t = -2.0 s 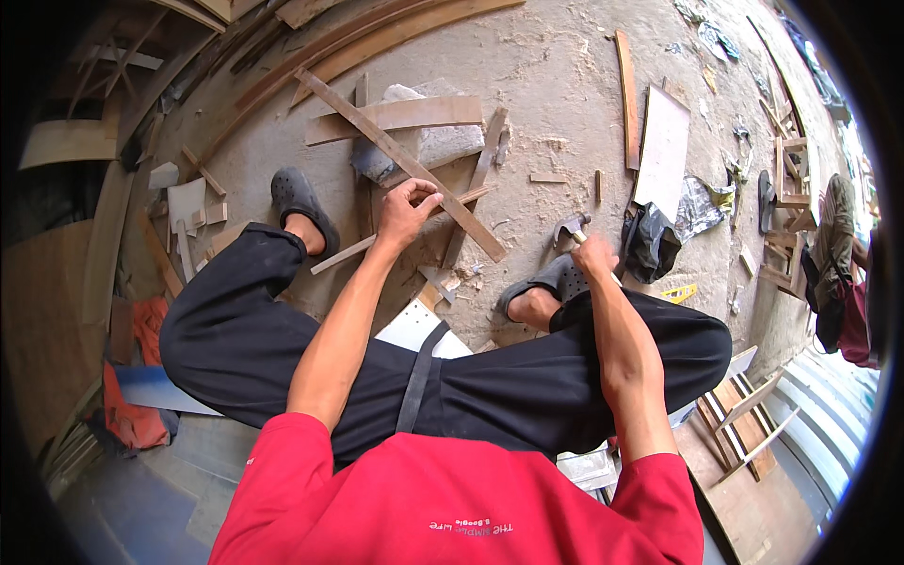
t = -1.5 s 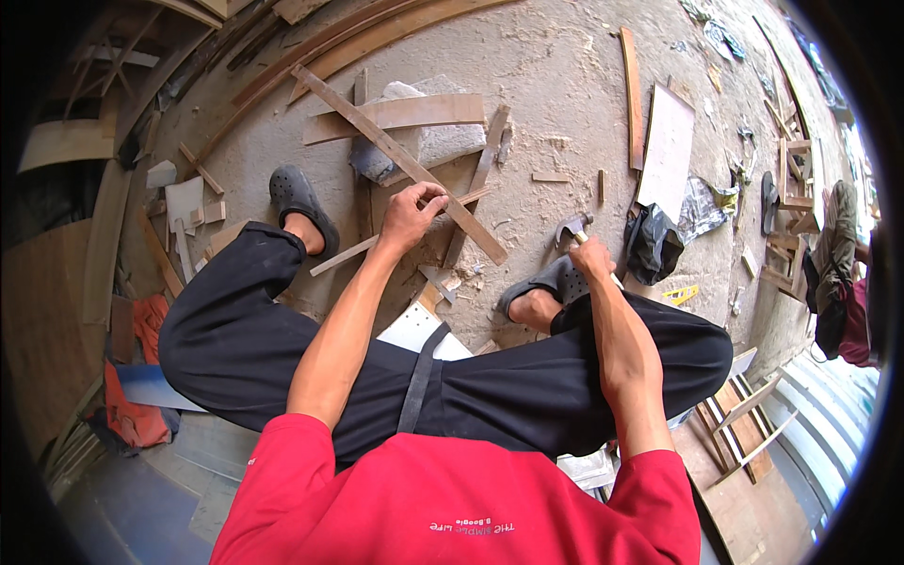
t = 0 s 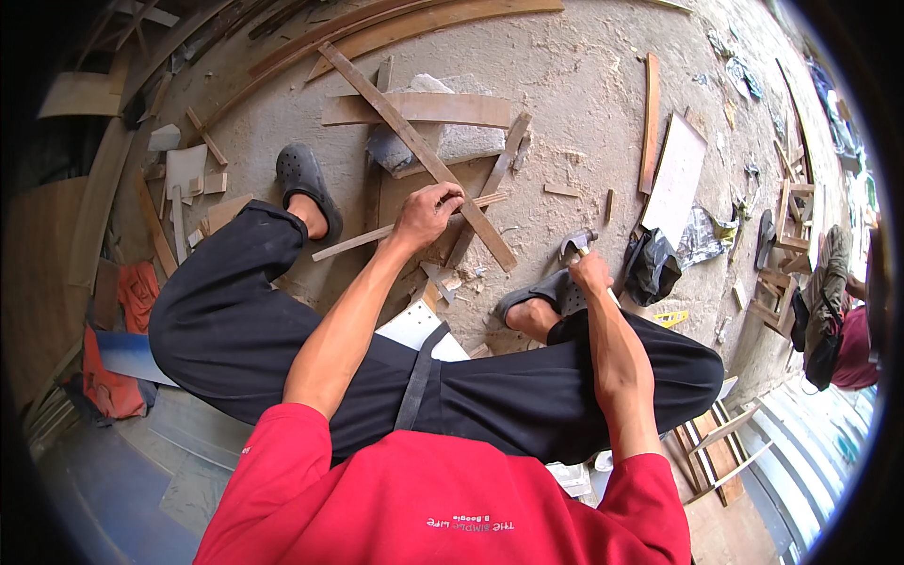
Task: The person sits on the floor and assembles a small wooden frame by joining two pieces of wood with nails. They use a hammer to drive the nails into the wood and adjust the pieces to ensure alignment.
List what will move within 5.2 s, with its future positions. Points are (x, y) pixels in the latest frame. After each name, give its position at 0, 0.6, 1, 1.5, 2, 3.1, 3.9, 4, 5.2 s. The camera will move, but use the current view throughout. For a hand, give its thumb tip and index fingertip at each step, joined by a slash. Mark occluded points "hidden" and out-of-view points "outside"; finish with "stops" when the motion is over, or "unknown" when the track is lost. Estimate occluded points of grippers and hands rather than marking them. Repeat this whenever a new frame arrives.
claw hammer with wooden handle: (583, 256) (584, 257) (584, 255) (585, 254) (581, 232) (486, 215) stops
right hand: (576, 264)/(589, 260) (577, 263)/(588, 260) (577, 264)/(588, 260) (581, 262)/(587, 258) (574, 232)/(579, 246) (484, 221)/(493, 206) (486, 227)/(499, 208) (487, 225)/(501, 210) (485, 230)/(494, 219)

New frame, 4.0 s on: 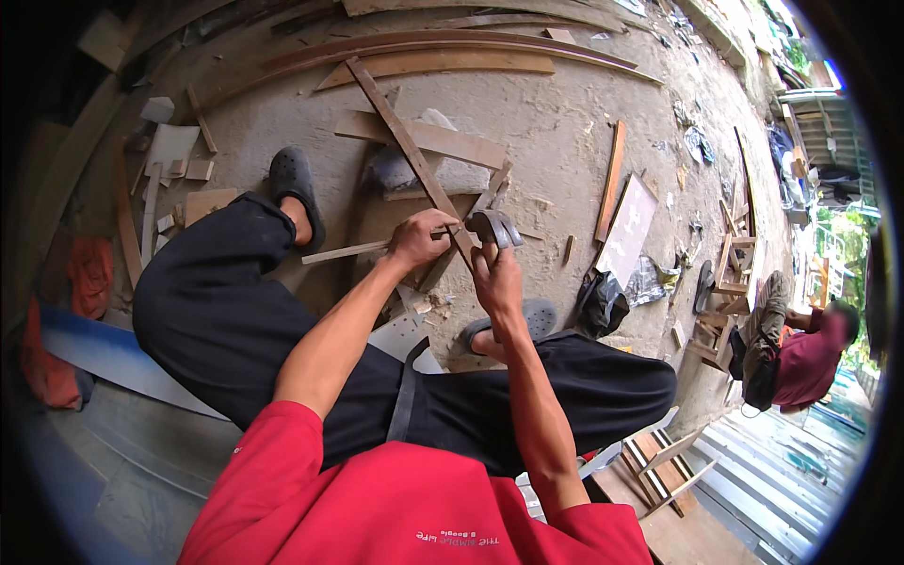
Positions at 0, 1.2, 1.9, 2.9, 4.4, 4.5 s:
claw hammer with wooden handle: (490, 243) (487, 243) (487, 248) (496, 251) (473, 252) (474, 252)
left hand: (454, 234)/(455, 223) (454, 237)/(456, 233) (433, 202)/(404, 194) (447, 200)/(425, 198) stops
right hand: (477, 250)/(489, 239) (474, 255)/(481, 246) (476, 256)/(485, 247) (477, 264)/(483, 250) (465, 267)/(469, 256) (465, 266)/(468, 255)

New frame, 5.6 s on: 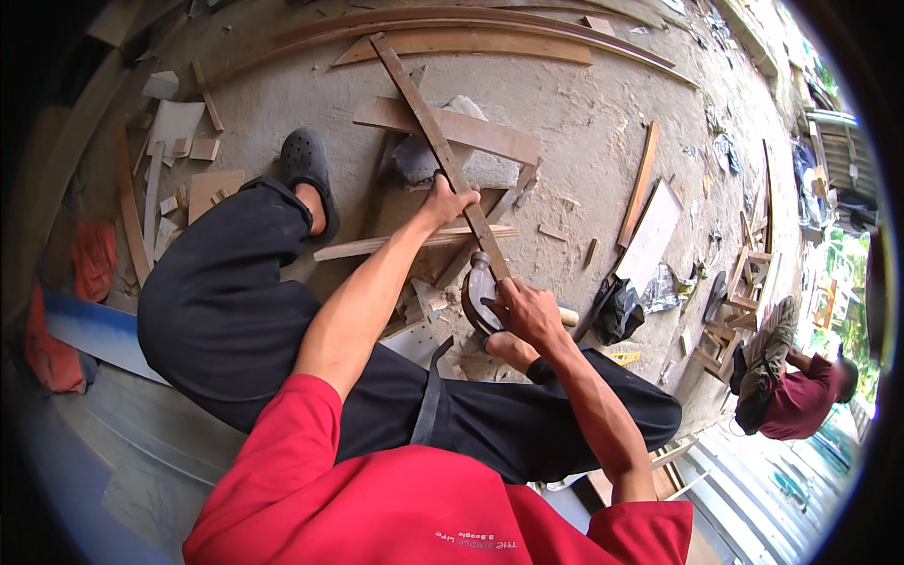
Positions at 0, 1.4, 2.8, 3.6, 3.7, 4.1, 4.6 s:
claw hammer with wooden handle: (506, 301) (512, 291) (511, 265) (506, 260) (520, 264) (521, 264) (502, 263)
left hand: (481, 191)/(462, 185) (455, 157)/(460, 177) stops
right hand: (495, 303)/(506, 294) (507, 283)/(509, 283) (498, 258)/(499, 261) (495, 262)/(494, 265) (501, 259)/(500, 267) (498, 256)/(498, 261) (487, 251)/(490, 246)

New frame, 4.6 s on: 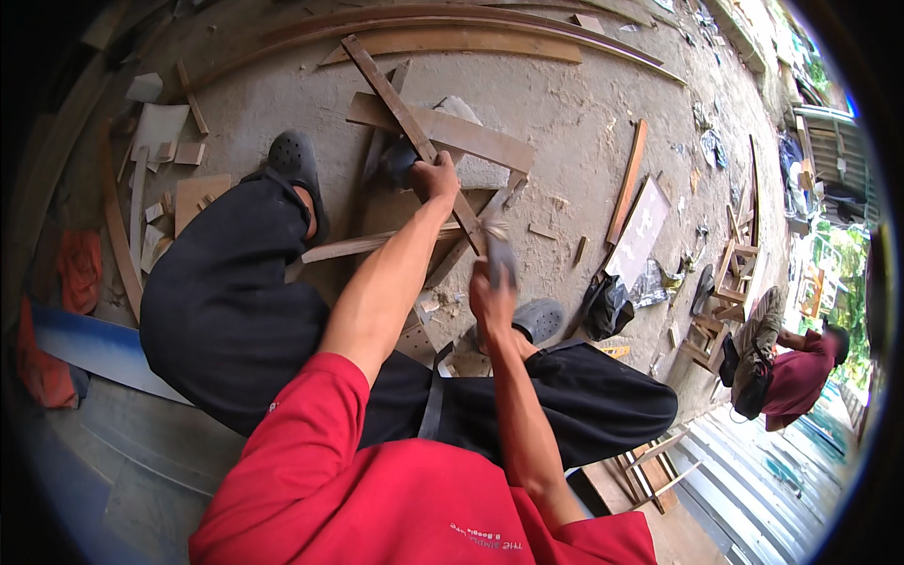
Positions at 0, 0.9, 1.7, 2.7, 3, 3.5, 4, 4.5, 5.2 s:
claw hammer with wooden handle: (496, 264) (501, 290) (508, 291) (506, 265) (540, 254) (527, 262) (489, 261) (505, 279) (511, 265)
right hand: (481, 252)/(483, 248) (497, 293)/(506, 289) (506, 277)/(508, 273) (483, 265)/(487, 267) (509, 241)/(509, 248) (496, 247)/(496, 251) (480, 258)/(482, 250) (504, 271)/(494, 274) (483, 289)/(486, 305)

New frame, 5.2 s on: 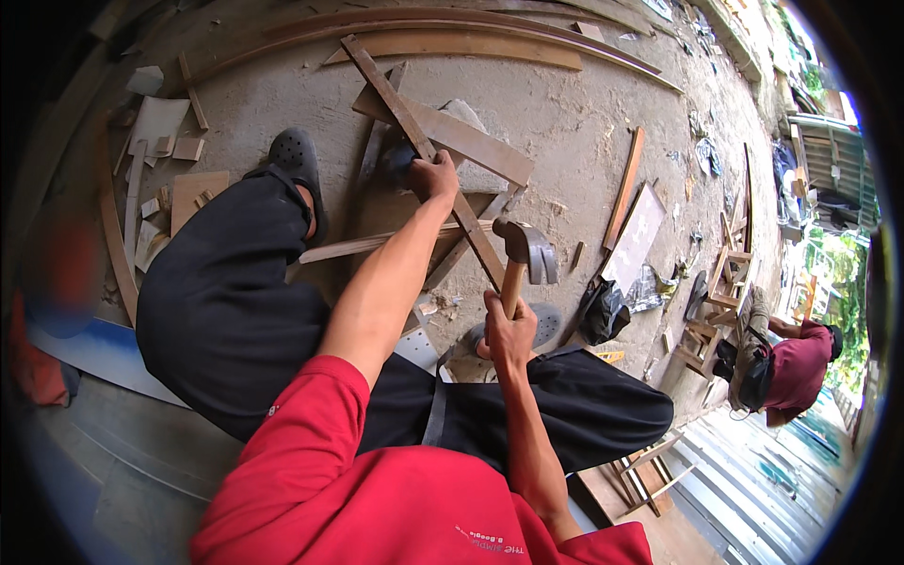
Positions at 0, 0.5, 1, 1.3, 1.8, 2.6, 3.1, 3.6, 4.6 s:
claw hammer with wooden handle: (516, 271) (524, 275) (490, 272) (531, 278) (501, 273) (498, 271) (489, 263) (502, 273) (483, 265)
right hand: (488, 295)/(490, 310) (484, 284)/(484, 300) (471, 292)/(476, 305) (491, 284)/(492, 292) (475, 295)/(474, 302) (474, 292)/(475, 305) (474, 292)/(478, 306) (476, 290)/(477, 300) (474, 293)/(473, 294)

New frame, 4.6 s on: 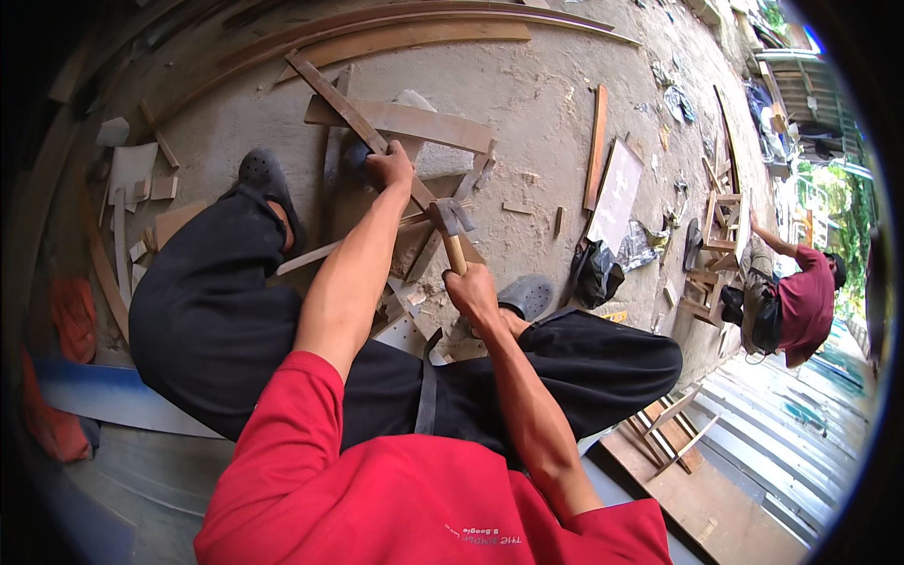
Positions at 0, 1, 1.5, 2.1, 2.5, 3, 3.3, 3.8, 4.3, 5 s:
claw hammer with wooden handle: (453, 243) (553, 252) (545, 256) stops
wooden frame of long strips and a cross board: (384, 151) (387, 167) (385, 171) (383, 179) (380, 170) (380, 158) (372, 165) (349, 153) (371, 99) (337, 67)
left hand: (393, 144)/(404, 161) (427, 193)/(395, 186) (424, 210)/(378, 188) (299, 205)/(281, 210) (284, 245)/(278, 258) (291, 253)/(291, 251) (287, 261)/(287, 258) (255, 256)/(256, 255) (262, 194)/(263, 190) (337, 102)/(355, 123)
right hand: (453, 272)/(453, 274) (555, 267)/(557, 265) (545, 268)/(546, 266) (449, 189)/(456, 190) (408, 185)/(421, 189) (386, 186)/(403, 188) (387, 198)/(404, 197) (375, 204)/(394, 197) (417, 200)/(430, 184) (359, 212)/(382, 180)

